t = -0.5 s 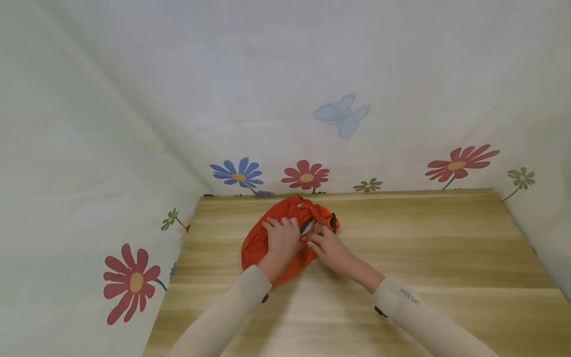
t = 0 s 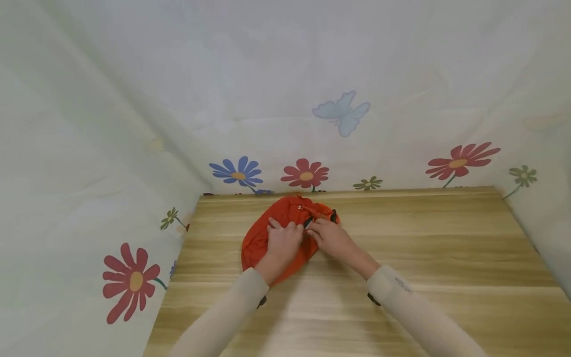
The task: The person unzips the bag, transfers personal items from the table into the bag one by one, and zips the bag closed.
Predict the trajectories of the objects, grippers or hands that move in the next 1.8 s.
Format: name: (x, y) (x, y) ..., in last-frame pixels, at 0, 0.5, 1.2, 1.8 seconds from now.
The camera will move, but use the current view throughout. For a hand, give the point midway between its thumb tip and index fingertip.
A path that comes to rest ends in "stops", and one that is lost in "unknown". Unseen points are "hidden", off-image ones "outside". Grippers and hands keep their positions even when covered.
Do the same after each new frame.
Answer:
right hand: (302, 231) (310, 222) (308, 227) (319, 208)

